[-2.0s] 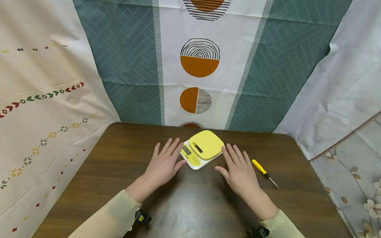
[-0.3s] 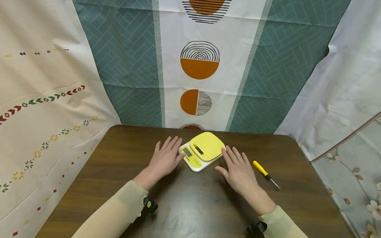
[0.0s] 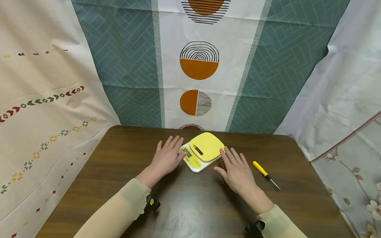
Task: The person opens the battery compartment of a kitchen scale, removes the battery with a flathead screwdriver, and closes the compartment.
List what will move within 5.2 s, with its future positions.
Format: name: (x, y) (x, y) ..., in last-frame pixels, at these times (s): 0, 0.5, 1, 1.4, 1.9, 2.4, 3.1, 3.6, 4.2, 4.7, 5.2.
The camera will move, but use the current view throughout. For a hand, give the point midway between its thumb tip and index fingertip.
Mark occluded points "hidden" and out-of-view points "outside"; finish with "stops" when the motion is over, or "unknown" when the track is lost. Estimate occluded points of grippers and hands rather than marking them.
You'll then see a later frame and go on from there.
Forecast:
yellow and white kitchen scale: (202, 152) (202, 152) (202, 152) (202, 152) (202, 152) (202, 152) (203, 151) (204, 153) (205, 157) (205, 160) (204, 163)
left hand: (183, 146) (187, 144) (187, 144) (188, 143) (191, 143) (191, 144) (192, 145) (191, 148) (191, 156) (192, 161) (193, 167)

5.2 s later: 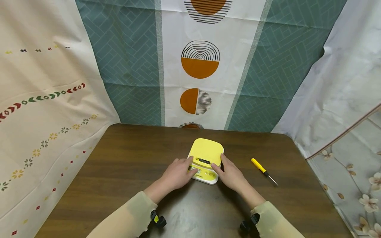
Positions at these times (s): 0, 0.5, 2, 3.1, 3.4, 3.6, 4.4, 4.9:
left hand: (193, 164) (193, 172) (185, 163) (181, 152) (181, 152) (181, 152) (184, 157) (184, 156)

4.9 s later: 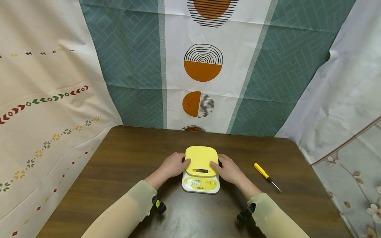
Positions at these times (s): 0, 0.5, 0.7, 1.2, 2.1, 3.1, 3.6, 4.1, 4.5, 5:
yellow and white kitchen scale: (201, 169) (201, 168) (202, 168) (203, 164) (204, 156) (206, 147) (208, 145) (209, 146) (208, 148) (208, 151)
left hand: (185, 159) (187, 159) (187, 158) (186, 153) (186, 144) (188, 143) (190, 145) (192, 147) (192, 147) (193, 151)
right hand: (212, 160) (214, 159) (215, 159) (217, 153) (220, 146) (221, 144) (223, 144) (224, 147) (223, 150) (221, 152)

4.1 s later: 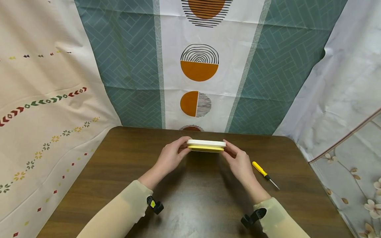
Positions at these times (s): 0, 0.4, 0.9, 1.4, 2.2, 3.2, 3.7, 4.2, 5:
yellow and white kitchen scale: (206, 145) (206, 147) (206, 150) (205, 152) (204, 158) (203, 162) stops
left hand: (190, 146) (190, 146) (191, 150) (191, 153) (190, 160) (189, 166) (187, 157) (189, 148) unknown
right hand: (221, 146) (220, 149) (219, 151) (219, 153) (217, 160) (216, 166) (215, 168) (214, 169) (213, 172)

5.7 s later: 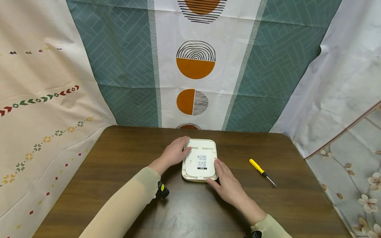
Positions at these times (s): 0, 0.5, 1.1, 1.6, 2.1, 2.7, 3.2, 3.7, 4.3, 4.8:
left hand: (188, 143) (188, 146) (186, 149) (185, 150) (183, 152) (180, 156) (178, 159) stops
right hand: (209, 170) (209, 171) (210, 170) (211, 169) (212, 169) (214, 167) (216, 165) (217, 163) (216, 167) (215, 169)

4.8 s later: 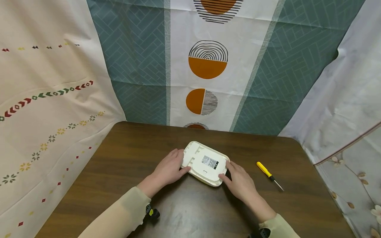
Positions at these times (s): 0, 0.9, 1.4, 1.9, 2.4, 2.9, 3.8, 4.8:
left hand: (184, 160) (183, 164) (182, 169) (186, 159) (188, 158) (189, 157) unknown
right hand: (222, 170) (222, 165) (222, 164) (221, 163) (220, 162) (220, 163) (212, 167) (208, 168)

